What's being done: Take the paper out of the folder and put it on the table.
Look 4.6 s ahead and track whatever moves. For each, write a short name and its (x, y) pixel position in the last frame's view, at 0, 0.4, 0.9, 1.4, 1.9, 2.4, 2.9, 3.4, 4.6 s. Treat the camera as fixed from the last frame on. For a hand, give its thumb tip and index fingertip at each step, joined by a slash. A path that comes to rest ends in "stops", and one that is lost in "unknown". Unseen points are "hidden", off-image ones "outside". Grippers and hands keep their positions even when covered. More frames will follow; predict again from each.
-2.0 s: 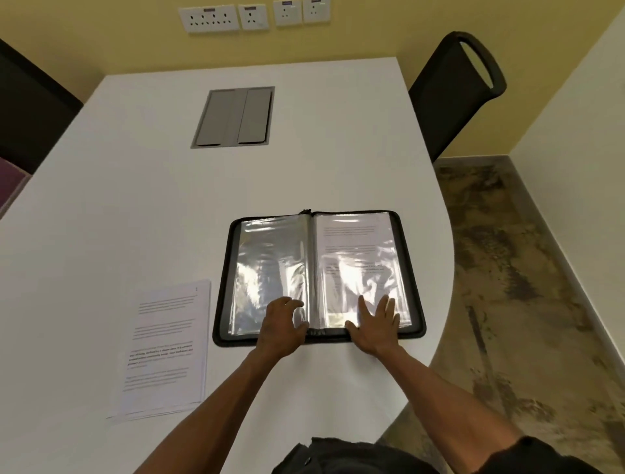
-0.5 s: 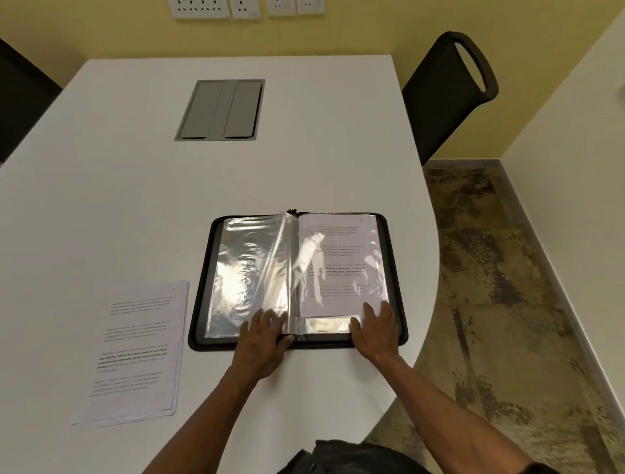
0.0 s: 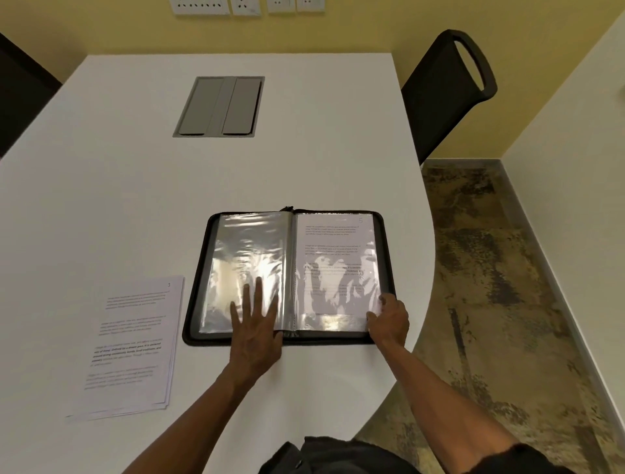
printed paper sheet: (336, 264) (337, 263) (336, 263) (334, 262) (335, 266) (339, 302) (339, 336) (332, 381) (153, 339)
left hand: (279, 337)/(275, 295) (331, 340)/(329, 313) (332, 320)/(335, 319) (339, 308)/(337, 308) (331, 327)/(327, 306) (325, 381)/(338, 349) (337, 392)/(329, 364) (281, 399)/(276, 374) (84, 357)/(81, 340)
right hand: (370, 314)/(380, 301) (378, 301)/(382, 306) (372, 288)/(379, 293) (351, 299)/(373, 289) (365, 310)/(364, 309) (368, 361)/(373, 348) (366, 366)/(374, 345) (357, 388)/(357, 384) (175, 334)/(173, 328)

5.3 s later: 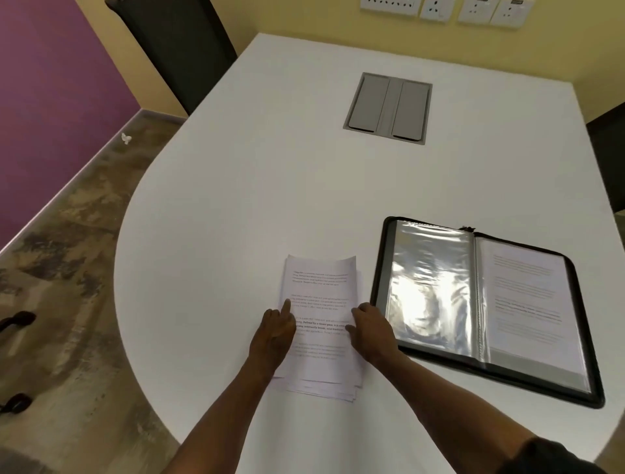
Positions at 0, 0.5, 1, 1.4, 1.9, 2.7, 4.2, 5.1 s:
left hand: (269, 352)/(283, 337) (300, 336)/(287, 303) (302, 338)/(286, 305) (353, 350)/(341, 321) (482, 377)/(470, 341) (478, 319)/(468, 274) (552, 362)/(549, 357) (558, 355)/(556, 352)
right hand: (347, 328)/(354, 321) (340, 357)/(352, 311) (353, 343)/(368, 311) (481, 362)/(512, 347) (521, 360)/(539, 350) (510, 381)/(504, 352) (592, 367)/(606, 356) (570, 362)/(581, 355)

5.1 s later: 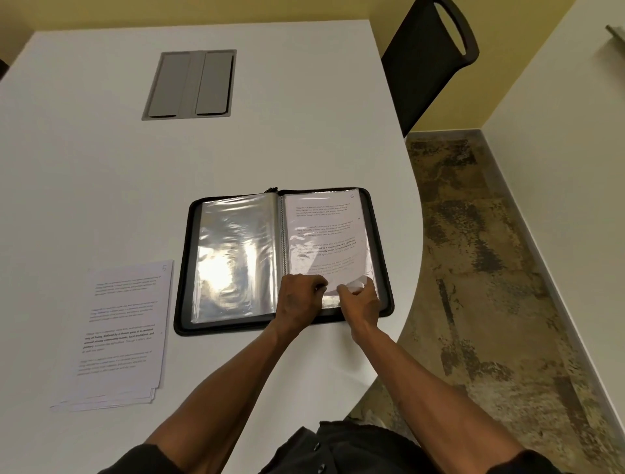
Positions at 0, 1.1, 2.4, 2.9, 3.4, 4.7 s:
printed paper sheet: (326, 242) (327, 303) (295, 411) (206, 378) (118, 349) (109, 336)
left hand: (323, 285)/(326, 283) (290, 315)/(273, 302) (251, 400)/(256, 393) (139, 390)/(134, 371) (54, 372)/(50, 350) (64, 363)/(58, 349)
right hand: (340, 286)/(355, 277) (345, 361)/(350, 349) outside/(322, 422) (219, 411)/(224, 384) (142, 354)/(154, 326) (140, 359)/(171, 333)

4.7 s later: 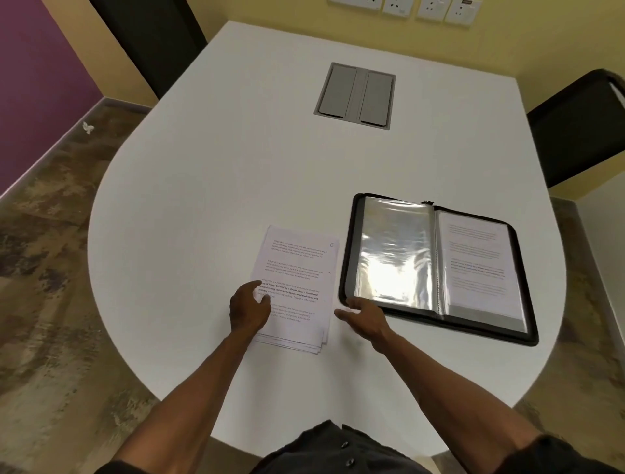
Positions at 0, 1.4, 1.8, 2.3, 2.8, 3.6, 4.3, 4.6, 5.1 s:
printed paper sheet: (478, 263) (478, 263) (478, 263) (478, 263) (478, 263) (490, 262) (490, 257) (493, 257) (495, 273)
left hand: (269, 297)/(261, 284) (461, 297)/(450, 286) (469, 271)/(449, 245) (392, 269)/(380, 251) (448, 303)/(434, 280) (498, 312)/(491, 314) (513, 322)/(500, 292) (511, 301)/(505, 293) (513, 323)/(507, 322)
right hand: (338, 313)/(350, 300) (471, 302)/(483, 287) (449, 329)/(440, 307) (514, 320)/(526, 312) (529, 311)/(531, 313) (535, 299)/(538, 298) (532, 291)/(532, 288) (533, 290)/(535, 286) (553, 292)/(541, 298)

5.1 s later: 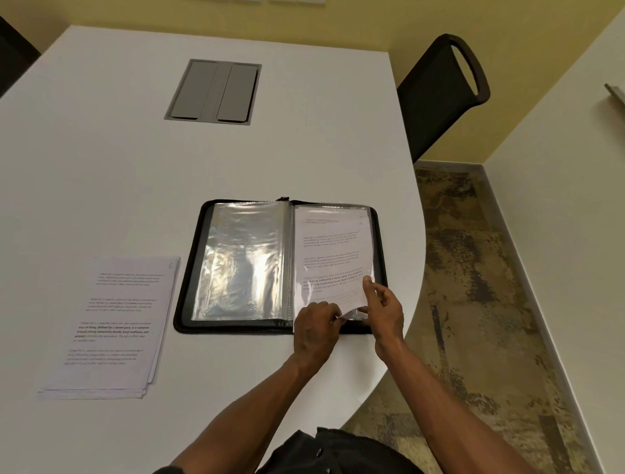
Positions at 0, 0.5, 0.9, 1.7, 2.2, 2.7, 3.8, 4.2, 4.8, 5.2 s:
printed paper sheet: (333, 266) (336, 297) (334, 334) (310, 412) (160, 350) (117, 326) stops
left hand: (343, 318)/(337, 319) (334, 343)/(324, 332) (304, 353)/(293, 340) (248, 405)/(255, 363) (96, 357)/(101, 338) (58, 334)/(67, 319) (75, 345)/(71, 323) (119, 340)/(119, 314) (214, 326)/(214, 299) (241, 305)/(238, 281)
right hand: (365, 280)/(370, 286) (363, 329)/(369, 318) (362, 369)/(371, 355) (343, 419)/(338, 409) (193, 348)/(189, 343) (145, 327)/(147, 315) (121, 327)/(153, 313) (185, 329)/(212, 311) (304, 303)/(336, 287) (310, 299)/(334, 280)

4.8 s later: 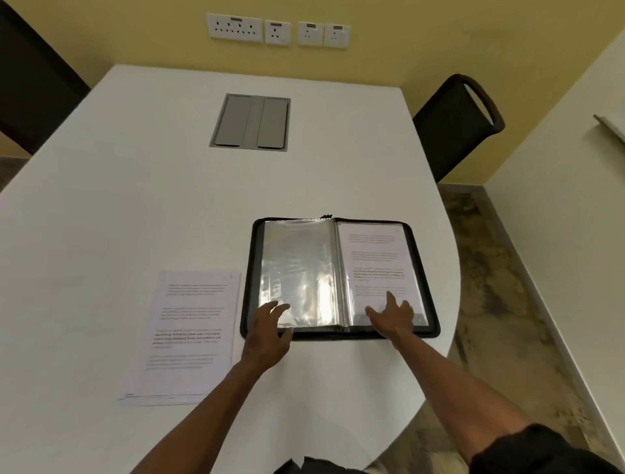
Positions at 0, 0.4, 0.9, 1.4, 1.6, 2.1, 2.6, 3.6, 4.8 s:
printed paper sheet: (378, 268) (378, 268) (378, 268) (378, 268) (378, 268) (378, 268) (381, 264) (378, 254) (390, 329)
left hand: (290, 329)/(287, 305) (311, 310)/(305, 289) (349, 313)/(341, 288) (333, 323)/(313, 302) (334, 322)/(315, 284) (362, 337)/(359, 308) (391, 319)/(389, 306) (392, 295)/(386, 291) (363, 362)/(340, 335)
right hand: (366, 307)/(391, 293) (368, 305)/(385, 287) (372, 305)/(383, 285) (395, 308)/(408, 295) (407, 310)/(425, 299) (415, 303)/(421, 304) (424, 284)/(424, 295) (410, 279)/(417, 294) (421, 374)/(425, 361)

